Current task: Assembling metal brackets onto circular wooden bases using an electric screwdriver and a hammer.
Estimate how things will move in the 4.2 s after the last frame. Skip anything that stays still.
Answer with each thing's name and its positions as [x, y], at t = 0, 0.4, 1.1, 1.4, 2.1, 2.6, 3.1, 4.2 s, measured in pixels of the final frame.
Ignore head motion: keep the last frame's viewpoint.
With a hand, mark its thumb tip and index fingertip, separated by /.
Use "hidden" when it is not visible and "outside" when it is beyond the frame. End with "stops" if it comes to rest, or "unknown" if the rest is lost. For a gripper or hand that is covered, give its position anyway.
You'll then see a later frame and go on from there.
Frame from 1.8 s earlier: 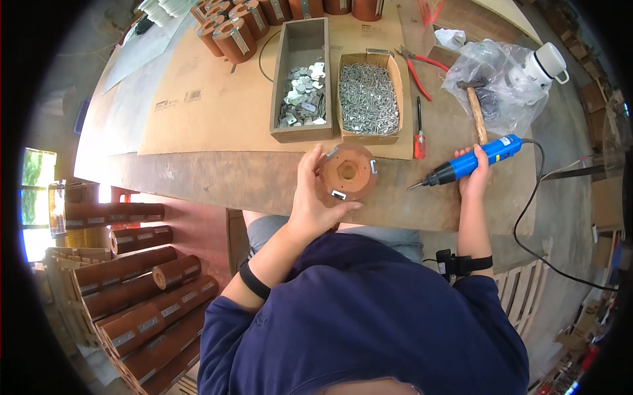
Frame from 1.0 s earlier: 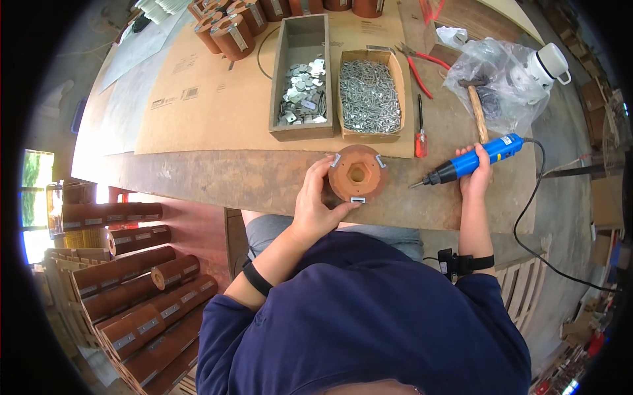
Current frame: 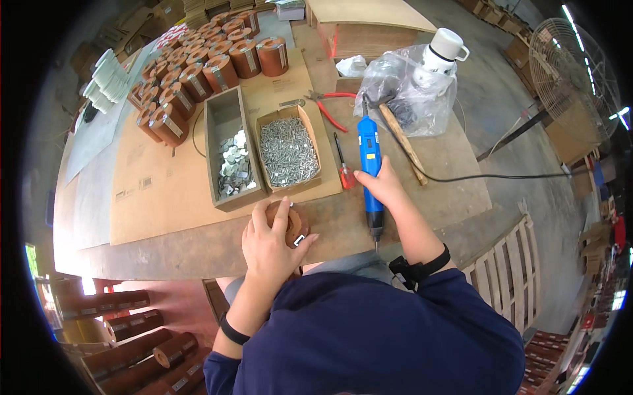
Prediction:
hammer with wooden handle: [398, 133] [398, 133] [403, 99] [415, 95] [296, 224] [300, 226] [308, 212] [360, 149]
left hand: [307, 239]/[286, 201] [302, 262]/[270, 208] [309, 244]/[264, 210] [303, 250]/[265, 210] [309, 247]/[261, 213] [310, 247]/[263, 214] [310, 247]/[264, 214] [306, 248]/[260, 210]
right hand: [359, 174]/[374, 161] [384, 149]/[390, 140] [416, 134]/[422, 126] [408, 152]/[413, 140] [348, 255]/[325, 227] [350, 256]/[328, 228] [352, 249]/[333, 216] [381, 202]/[380, 164]

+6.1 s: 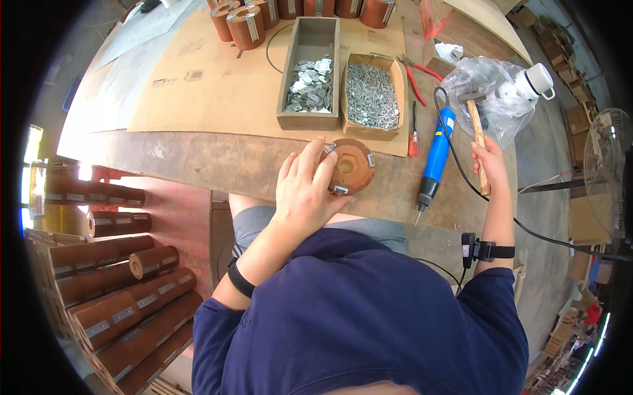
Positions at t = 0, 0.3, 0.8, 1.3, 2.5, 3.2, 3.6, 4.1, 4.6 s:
brown wooden cylinder with metal brackets: [347, 167] [348, 168] [347, 166] [346, 168] [354, 180] [356, 181] [350, 181] [351, 180] [346, 169]
hammer with wooden handle: [478, 133] [475, 131] [477, 132] [482, 128] [500, 112] [470, 99] [490, 101] [478, 129] [480, 120]
left hand: [345, 202]/[337, 151] [353, 197]/[349, 137] [340, 201]/[332, 153] [341, 200]/[328, 146] [365, 204]/[341, 150] [365, 204]/[343, 150] [363, 206]/[326, 150] [362, 206]/[329, 148] [356, 196]/[351, 157]
right hand: [472, 143]/[473, 138] [470, 143]/[472, 136] [471, 145]/[473, 137] [474, 143]/[478, 135] [411, 108]/[411, 118] [392, 112]/[397, 123] [475, 101]/[477, 112] [472, 130]/[476, 129] [470, 128]/[474, 126]

